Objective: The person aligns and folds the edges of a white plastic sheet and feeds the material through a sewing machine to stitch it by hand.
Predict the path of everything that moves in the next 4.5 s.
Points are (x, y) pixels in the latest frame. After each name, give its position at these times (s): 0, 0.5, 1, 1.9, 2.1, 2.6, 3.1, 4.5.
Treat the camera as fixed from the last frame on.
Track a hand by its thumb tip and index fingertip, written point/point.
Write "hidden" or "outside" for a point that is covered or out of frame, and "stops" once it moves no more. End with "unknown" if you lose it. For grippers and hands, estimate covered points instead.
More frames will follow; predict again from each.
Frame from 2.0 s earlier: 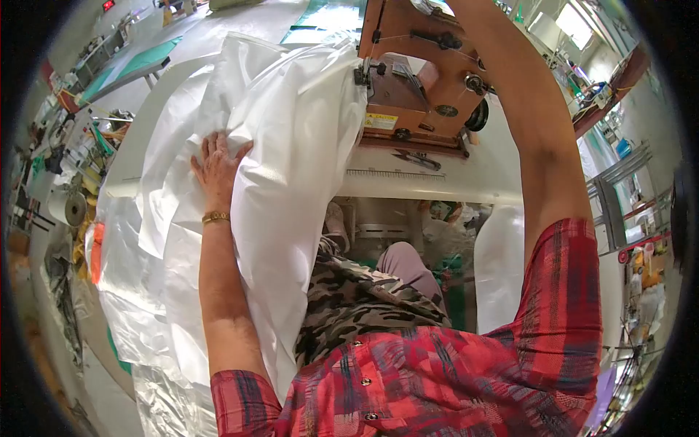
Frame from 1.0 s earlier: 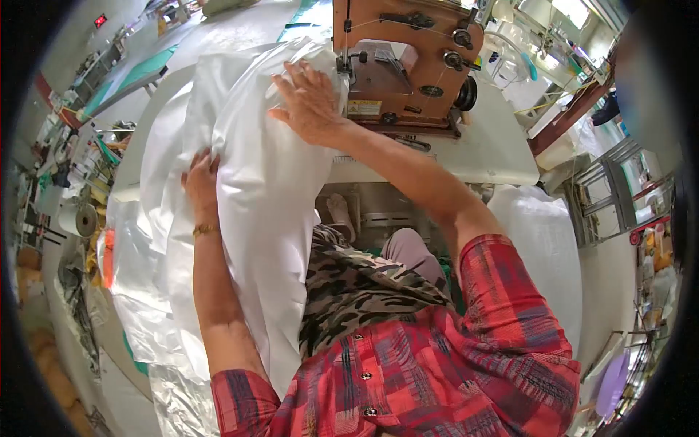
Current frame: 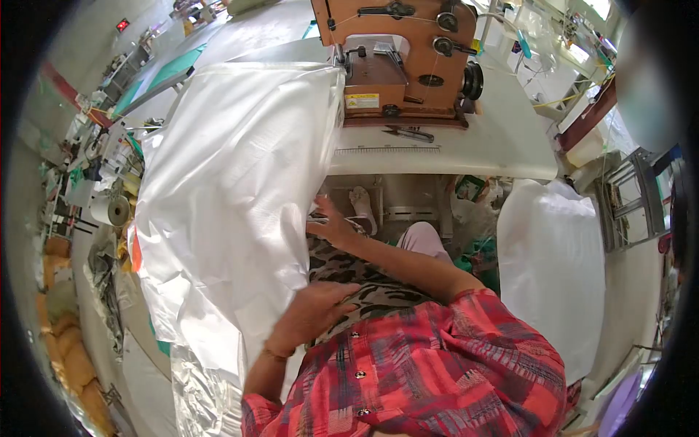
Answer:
large white plastic sheet: (235, 202) (237, 209) (226, 206) (198, 215) (174, 241) (146, 272) (177, 230) (250, 219)
left hand: (347, 305)/(351, 285) (344, 295)/(347, 285) (276, 292)/(264, 280) (207, 292)/(189, 292) (174, 328)/(156, 332) (138, 379)/(119, 382) (139, 358)/(121, 365) (341, 268)/(328, 224)
right hand: (304, 227)/(313, 198) (268, 257)/(259, 241) (214, 252)/(208, 234) (283, 233)/(287, 222) (284, 241)/(287, 240) (255, 231)/(259, 218) (258, 215)/(258, 223) (348, 76)/(353, 73)

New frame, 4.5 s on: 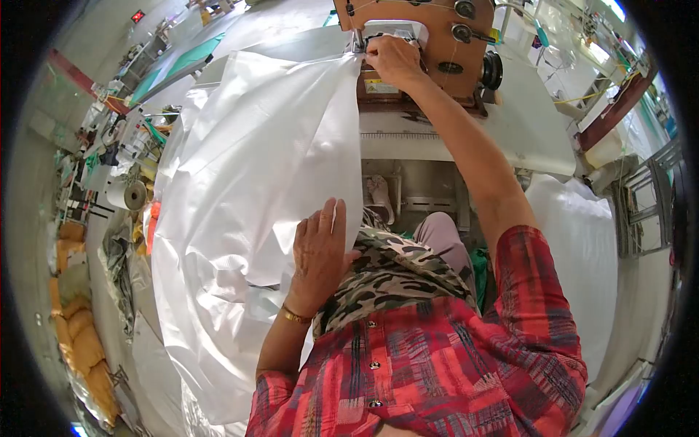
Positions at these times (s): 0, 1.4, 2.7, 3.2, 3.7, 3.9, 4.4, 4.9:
large white plastic sheet: (262, 197) (285, 190) (293, 210) (296, 215) (291, 208) (287, 202) (305, 210) (306, 211)
left hand: (352, 251)/(341, 203) (257, 262)/(241, 230) (185, 245)/(187, 223) (181, 240)/(187, 222) (168, 207)/(173, 195) (178, 191)/(180, 178) (296, 199)/(294, 188) (289, 181)/(285, 183)
right hand: (364, 59)/(370, 57) (366, 223)/(375, 226) (323, 190)/(308, 203) (329, 182)/(308, 186) (312, 221)/(301, 230) (304, 240)/(302, 248) (327, 208)/(332, 210) (334, 178)/(331, 188)

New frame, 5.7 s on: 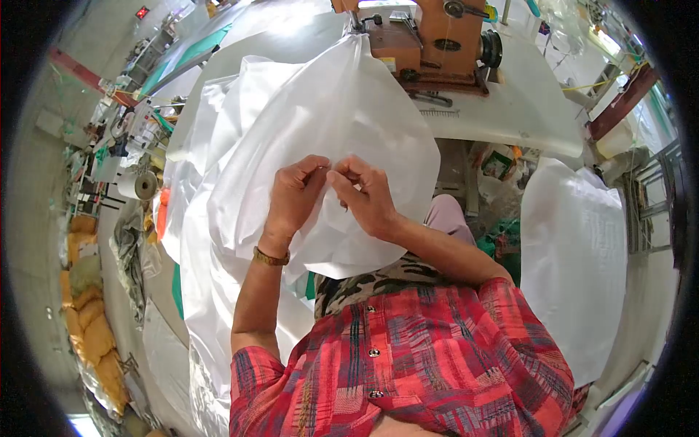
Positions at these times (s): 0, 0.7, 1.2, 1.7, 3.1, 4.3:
large white plastic sheet: (300, 158) (321, 176) (302, 147) (284, 170) (303, 153) (319, 152)
left hand: (324, 170)/(325, 169) (318, 150)/(316, 158) (335, 153)/(328, 161) (358, 162)/(353, 164) (304, 73)/(301, 60) (378, 55)/(359, 52)
right hand: (330, 176)/(336, 182) (404, 160)/(412, 148) (387, 223)/(392, 226) (338, 254)/(353, 247) (368, 99)/(365, 90) (372, 100)/(366, 90)

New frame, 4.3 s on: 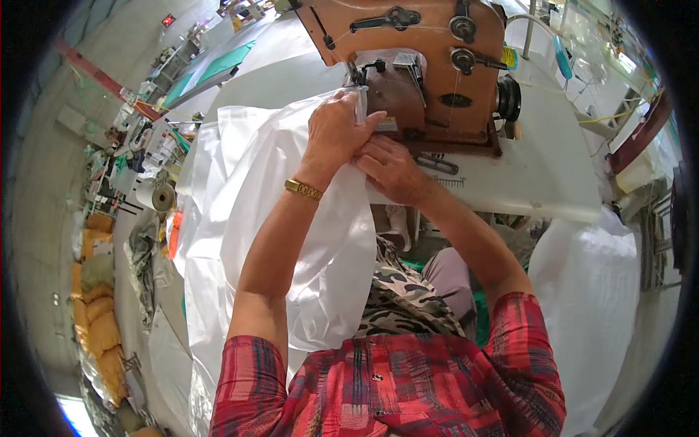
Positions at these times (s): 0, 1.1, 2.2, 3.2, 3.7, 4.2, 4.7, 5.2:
large white plastic sheet: (306, 229) (282, 224) (283, 228) (285, 226) (282, 229) stops
left hand: (374, 116)/(354, 110) (354, 104)/(358, 95) (353, 100)/(358, 93) (354, 99)/(359, 94) (355, 100)/(358, 94) (354, 103)/(358, 95) (353, 108)/(351, 103) (352, 109)/(350, 96)
right hand: (364, 172)/(357, 162) (409, 112)/(420, 106) (376, 130)/(363, 141) (371, 120)/(363, 126) (368, 119)/(360, 122) (368, 120)/(372, 122) (366, 125)/(368, 121) (396, 126)/(392, 111)

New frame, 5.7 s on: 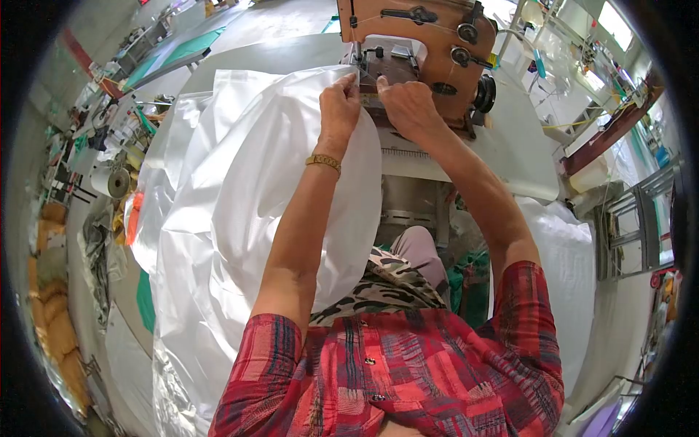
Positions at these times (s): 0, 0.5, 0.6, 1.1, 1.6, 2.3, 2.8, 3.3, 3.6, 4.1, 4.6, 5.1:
large white plastic sheet: (273, 197) (276, 198) (276, 200) (276, 200) (276, 200) (277, 198) (272, 198) (275, 192) (273, 187) (285, 201) (288, 214) (289, 213)
right hand: (390, 93)/(384, 77) (388, 101)/(382, 83) (392, 102)/(384, 81) (392, 102)/(384, 79) (384, 98)/(379, 77) (392, 94)/(392, 92) (401, 76)/(409, 73) outside outside (360, 206)/(362, 208) (393, 227)/(398, 231) (322, 228)/(324, 232)

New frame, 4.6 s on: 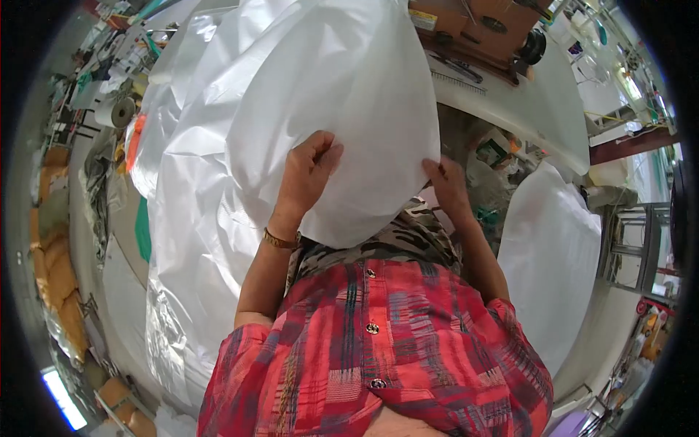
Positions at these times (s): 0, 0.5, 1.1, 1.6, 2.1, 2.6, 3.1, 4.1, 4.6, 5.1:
large white plastic sheet: (311, 131) (315, 129) (313, 128) (293, 134) (290, 123) (262, 105) (276, 117) (261, 132) (247, 134) (249, 132)
left hand: (337, 150)/(336, 152) (331, 148)/(332, 139) (341, 140)/(342, 144) (352, 134)/(347, 137) (342, 133)/(346, 135) (301, 100)/(304, 98) (327, 144)/(329, 137) (336, 128)/(333, 122) (313, 127)/(315, 109) (322, 122)/(325, 97)
right hand: (426, 162)/(429, 168) (351, 150)/(352, 155) (352, 166)/(351, 160) (404, 156)/(415, 156) (336, 194)/(349, 189) (253, 160)/(244, 139) (322, 140)/(317, 138) (377, 70)/(378, 60) (394, 17)/(396, 9) (388, 15)/outside

